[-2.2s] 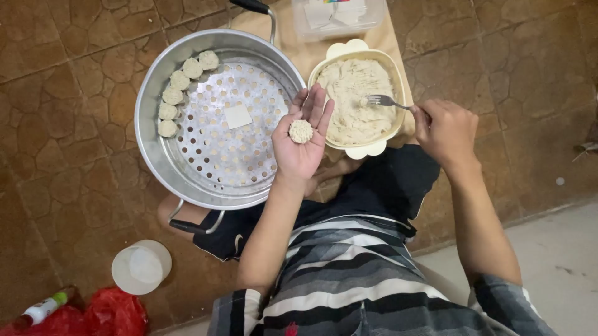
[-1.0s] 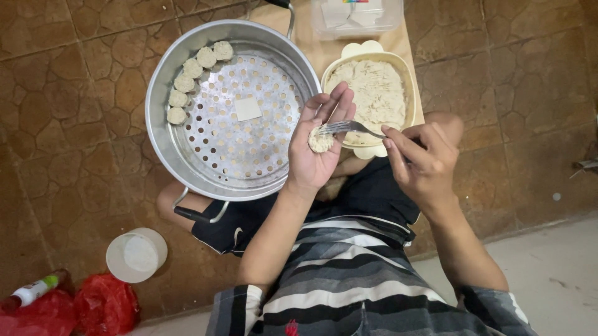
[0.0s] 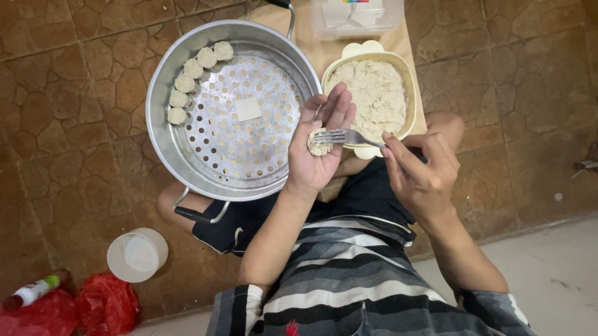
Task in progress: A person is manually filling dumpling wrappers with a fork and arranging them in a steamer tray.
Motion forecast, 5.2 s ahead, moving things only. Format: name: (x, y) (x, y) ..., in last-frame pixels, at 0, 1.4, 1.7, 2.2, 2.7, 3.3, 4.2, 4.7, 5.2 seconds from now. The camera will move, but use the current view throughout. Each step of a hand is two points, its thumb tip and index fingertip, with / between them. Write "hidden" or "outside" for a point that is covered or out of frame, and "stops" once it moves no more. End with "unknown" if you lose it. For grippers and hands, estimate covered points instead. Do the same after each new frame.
metal fork: (357, 139) (364, 151) (372, 146) (369, 145) (369, 147) (372, 150) (369, 160) (366, 156) (361, 161)
left hand: (321, 122)/(322, 98) (320, 127)/(319, 101) (319, 127)/(318, 101) (321, 128)/(320, 102) (324, 129)/(322, 106) (318, 129)/(315, 108) (323, 124)/(320, 103) (321, 127)/(323, 106) (318, 126)/(316, 104)
right hand: (385, 145)/(384, 135) (393, 148)/(387, 148) (406, 154)/(395, 140) (401, 151)/(392, 140) (404, 150)/(393, 141) (409, 156)/(398, 144) (407, 160)/(395, 155) (405, 159)/(392, 147) (407, 165)/(389, 150)

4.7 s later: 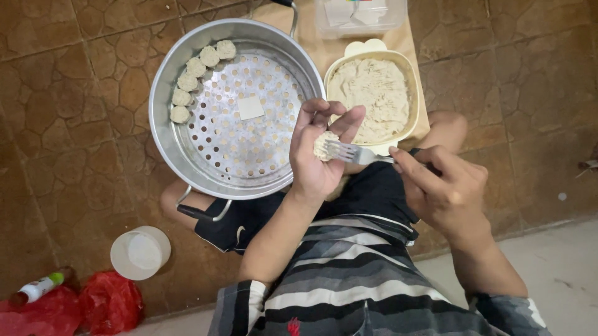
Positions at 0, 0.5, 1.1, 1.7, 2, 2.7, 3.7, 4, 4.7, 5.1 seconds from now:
metal fork: (368, 157) (363, 161) (370, 160) (365, 163) (368, 160) (366, 149) (376, 155) (368, 154) (366, 151) (361, 144)
left hand: (323, 128)/(326, 106) (320, 126)/(319, 104) (313, 124)/(320, 100) (321, 128)/(316, 104) (318, 126)/(313, 104) (320, 130)/(317, 110) (319, 128)/(314, 109) (311, 129)/(320, 101) (323, 121)/(323, 99) (318, 121)/(315, 98)
right hand: (408, 159)/(395, 148) (409, 166)/(391, 151) (410, 159)/(397, 151) (405, 167)/(391, 153) (407, 163)/(393, 149) (403, 153)/(389, 143) (415, 154)/(401, 144) (410, 147)/(394, 141) (396, 149)/(387, 146) (396, 144)/(384, 135)

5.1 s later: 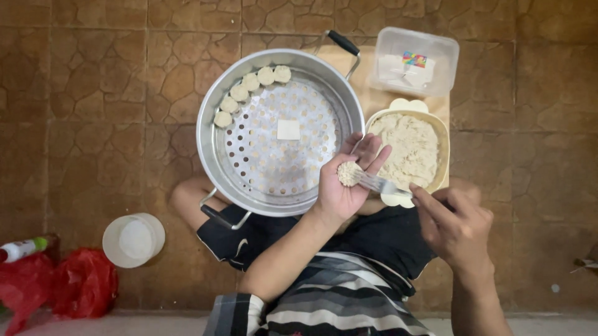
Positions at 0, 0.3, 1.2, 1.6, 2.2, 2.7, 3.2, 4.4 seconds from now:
metal fork: (390, 188) (383, 186) (390, 184) (392, 184) (397, 190) (390, 192) (385, 188) (429, 170)
right hand: (422, 196)/(415, 185) (413, 194)/(404, 186) (424, 193)/(414, 184) (425, 195)/(417, 184) (429, 197)/(421, 188) (422, 201)/(414, 196) (412, 203)/(406, 197) (450, 174)/(462, 185)

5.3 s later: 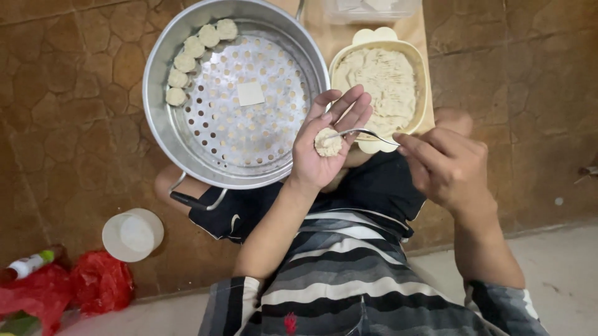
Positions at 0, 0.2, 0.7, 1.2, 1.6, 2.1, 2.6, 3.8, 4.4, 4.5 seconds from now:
metal fork: (364, 132) (362, 136) (366, 142) (366, 142) (365, 148) (365, 158) (367, 156) (371, 154) stops
left hand: (331, 118)/(338, 95) (325, 118)/(333, 96) (324, 122)/(326, 98) (325, 122)/(324, 96) (320, 121)/(317, 92) (322, 124)/(318, 98) (326, 126)/(326, 98) (324, 125)/(322, 100) (321, 126)/(317, 101) (319, 126)/(317, 103)
right hand: (408, 142)/(398, 135) (401, 146)/(395, 138) (397, 151)/(391, 142) (397, 152)/(389, 144) (394, 157)/(389, 146) (404, 163)/(393, 154) (403, 161)/(396, 151) (411, 161)/(403, 148) stops

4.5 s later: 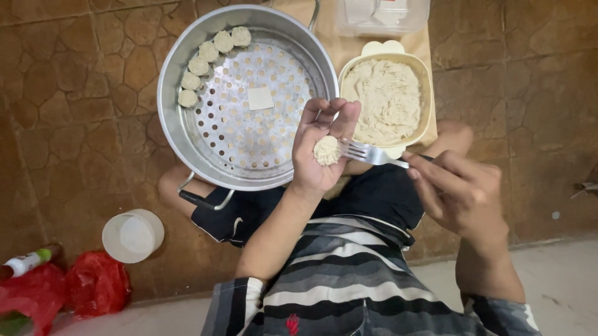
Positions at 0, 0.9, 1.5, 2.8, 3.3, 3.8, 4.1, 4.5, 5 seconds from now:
metal fork: (380, 157) (367, 166) (380, 163) (375, 159) (367, 156) (375, 156) (367, 158) (374, 160) (370, 149)
right hand: (417, 165)/(408, 151) (403, 172)/(393, 163) (417, 169)/(410, 157) (413, 162)/(406, 153) (403, 165)/(391, 157) (410, 163)/(400, 153) (401, 165)/(390, 156) (410, 165)/(404, 153) (405, 158)/(399, 147)

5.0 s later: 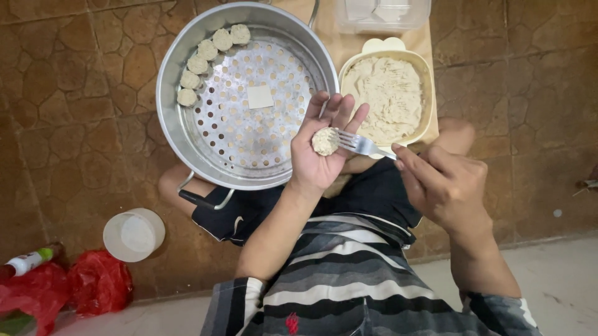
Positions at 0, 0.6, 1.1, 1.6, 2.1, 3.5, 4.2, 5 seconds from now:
metal fork: (370, 147) (360, 152) (374, 152) (366, 155) (374, 157) (369, 164) (377, 159) (377, 154)
left hand: (328, 122)/(324, 96) (329, 122)/(323, 100) (324, 122)/(338, 87) (326, 124)/(327, 97) (323, 124)/(327, 96) (323, 117)/(319, 95) (325, 116)/(325, 90) (326, 126)/(327, 97)
right hand: (406, 156)/(399, 145) (396, 163)/(384, 153) (412, 155)/(405, 151) (400, 166)/(392, 153) (407, 166)/(399, 153) (407, 167)/(399, 157) (417, 162)/(407, 152) (414, 162)/(407, 149)

